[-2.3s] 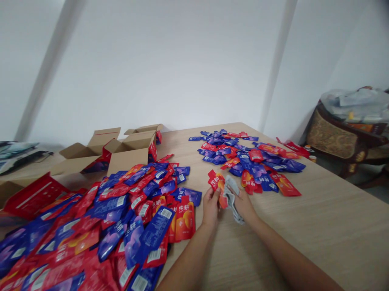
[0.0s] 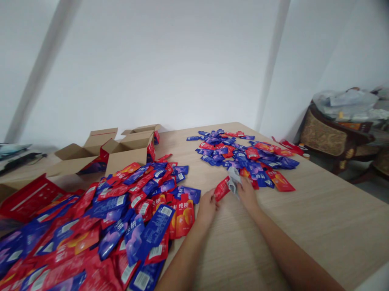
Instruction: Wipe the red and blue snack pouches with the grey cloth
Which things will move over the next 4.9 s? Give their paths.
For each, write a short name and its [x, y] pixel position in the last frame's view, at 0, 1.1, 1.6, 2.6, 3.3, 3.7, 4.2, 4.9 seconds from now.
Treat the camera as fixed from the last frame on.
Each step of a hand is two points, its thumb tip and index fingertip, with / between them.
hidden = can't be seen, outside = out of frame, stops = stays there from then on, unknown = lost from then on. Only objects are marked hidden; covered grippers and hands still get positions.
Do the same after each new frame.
grey cloth: [234, 179] [221, 189] [231, 187] [226, 186] [213, 188] [227, 188] [214, 199] [221, 195]
red snack pouch: [222, 188] [219, 207] [223, 202] hidden hidden hidden hidden hidden
blue snack pouch: [207, 159] [207, 159] [207, 159] [206, 157] [218, 180] [213, 192] [204, 182] [215, 180]
left hand: [218, 197]/[222, 192] [222, 207]/[224, 196] [218, 203]/[220, 196] [209, 161]/[213, 159] [217, 184]/[222, 186] [211, 187]/[214, 186] [203, 185]/[204, 182] [210, 184]/[209, 181]
right hand: [240, 182]/[236, 175] [223, 191]/[222, 185] [232, 179]/[230, 183] [233, 179]/[230, 179] [217, 197]/[209, 186] [229, 183]/[224, 181] [211, 198]/[210, 189] [218, 192]/[218, 194]

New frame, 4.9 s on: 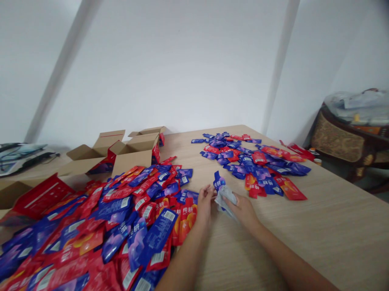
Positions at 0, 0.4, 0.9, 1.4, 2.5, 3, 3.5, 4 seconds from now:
grey cloth: [226, 200] [212, 208] [234, 196] [228, 197] [222, 200] [236, 197] [249, 192] [242, 194]
blue snack pouch: [219, 185] [213, 192] [207, 194] hidden hidden hidden hidden hidden
blue snack pouch: hidden hidden hidden hidden [220, 208] [228, 207] [231, 201] [230, 199]
left hand: [215, 189]/[213, 186] [206, 188]/[220, 192] [209, 191]/[212, 186] [213, 164]/[211, 161] [225, 204]/[226, 202] [230, 210]/[232, 210] [226, 203]/[228, 206] [225, 203]/[228, 202]
right hand: [223, 198]/[223, 200] [214, 208]/[213, 202] [236, 192]/[237, 190] [230, 194]/[232, 191] [226, 200]/[220, 192] [231, 193]/[231, 185] [248, 181]/[244, 182] [238, 186]/[236, 185]

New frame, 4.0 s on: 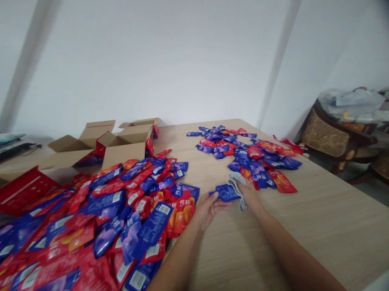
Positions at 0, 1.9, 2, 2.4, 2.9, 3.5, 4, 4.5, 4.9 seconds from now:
grey cloth: [238, 188] [222, 194] [224, 189] [225, 190] [225, 186] [233, 184] [234, 186] [214, 193] [216, 193]
blue snack pouch: [226, 192] [220, 218] [219, 213] [130, 166] [98, 181] stops
blue snack pouch: hidden hidden hidden [219, 154] [219, 154] [217, 170] [209, 176] [219, 180] [228, 184]
blue snack pouch: hidden hidden hidden hidden hidden [220, 161] [216, 166] [208, 165] [208, 165]
left hand: [221, 197]/[224, 196] [224, 198]/[224, 199] [218, 192]/[220, 196] [137, 164]/[152, 157] unknown
right hand: [234, 180]/[231, 179] [224, 192]/[221, 190] [226, 186]/[223, 187] [229, 182]/[227, 185] [228, 180]/[226, 181] [237, 176]/[234, 175] [241, 178]/[238, 175] [215, 198]/[208, 185] [218, 192]/[213, 183]

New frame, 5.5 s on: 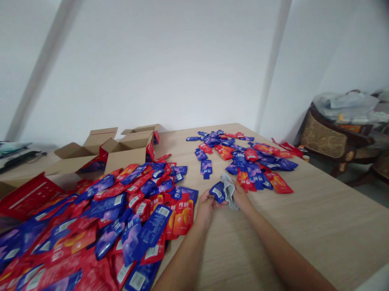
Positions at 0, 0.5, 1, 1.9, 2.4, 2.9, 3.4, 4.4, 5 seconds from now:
grey cloth: [229, 190] [240, 186] [238, 191] [230, 197] [228, 195] [227, 191] [215, 194] [222, 186] [228, 197]
blue snack pouch: [219, 192] [224, 191] [228, 196] [223, 208] [129, 171] stops
blue snack pouch: [206, 168] [206, 168] [206, 168] [206, 168] [206, 168] [211, 163] [217, 185] [218, 195] [218, 214]
left hand: [218, 195]/[219, 191] [212, 189]/[221, 192] [233, 203]/[224, 185] [230, 201]/[231, 200] [187, 169]/[187, 170] [211, 173]/[208, 169] [216, 198]/[216, 191] [212, 198]/[210, 189] [222, 201]/[218, 193]
right hand: [228, 183]/[224, 179] [238, 178]/[237, 175] [235, 180]/[233, 178] [229, 184]/[226, 187] [230, 181]/[230, 179] [229, 182]/[233, 176] [219, 195]/[210, 186] [227, 190]/[221, 181] [223, 188]/[223, 187]

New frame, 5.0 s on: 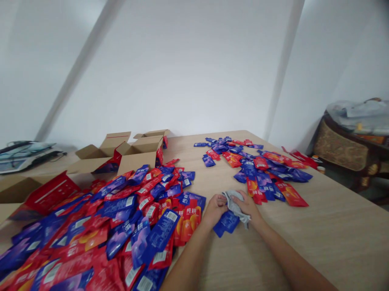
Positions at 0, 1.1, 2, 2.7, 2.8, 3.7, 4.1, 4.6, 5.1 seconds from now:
grey cloth: [236, 205] [231, 197] [223, 202] [225, 205] [221, 208] [220, 216] [233, 215] [261, 187] [239, 191]
blue snack pouch: [208, 161] [210, 158] [227, 193] [222, 195] [221, 196] [219, 194] [186, 174] hidden hidden
red snack pouch: [252, 189] [252, 189] [252, 189] [252, 189] [252, 189] [252, 189] [252, 189] [252, 189] [216, 179]
left hand: [231, 209]/[226, 201] [218, 166]/[215, 161] [225, 198]/[227, 196] [222, 208]/[222, 197] [220, 207]/[222, 197] [218, 197]/[218, 199] [185, 181]/[183, 176] [223, 201]/[218, 189] [221, 193]/[216, 183]
right hand: [231, 195]/[231, 194] [234, 186]/[232, 187] [228, 199]/[222, 189] [230, 200]/[226, 191] [225, 205]/[218, 195] [227, 218]/[215, 213] [238, 215]/[228, 209] [265, 190]/[263, 181] [244, 191]/[239, 181]

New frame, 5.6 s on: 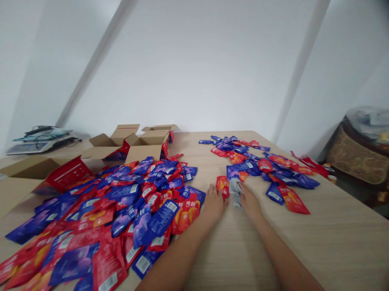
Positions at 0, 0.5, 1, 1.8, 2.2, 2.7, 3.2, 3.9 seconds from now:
grey cloth: [235, 191] [230, 195] [227, 195] [225, 201] [230, 204] [238, 195] [240, 192] [229, 199]
red snack pouch: [222, 187] [222, 193] [221, 200] [216, 201] [220, 212] [146, 165] stops
blue snack pouch: [233, 171] [233, 171] [233, 171] [233, 171] [233, 171] [233, 171] [226, 184] [217, 201]
left hand: [226, 200]/[220, 191] [225, 201]/[224, 194] [222, 203]/[224, 202] [220, 205]/[219, 200] [227, 206]/[227, 207] [201, 175]/[200, 177] unknown
right hand: [241, 194]/[236, 183] [236, 197]/[231, 184] [236, 199]/[227, 187] [233, 201]/[223, 192] [236, 203]/[227, 193] [242, 193]/[238, 185] [245, 191]/[244, 181] [236, 202]/[227, 191]

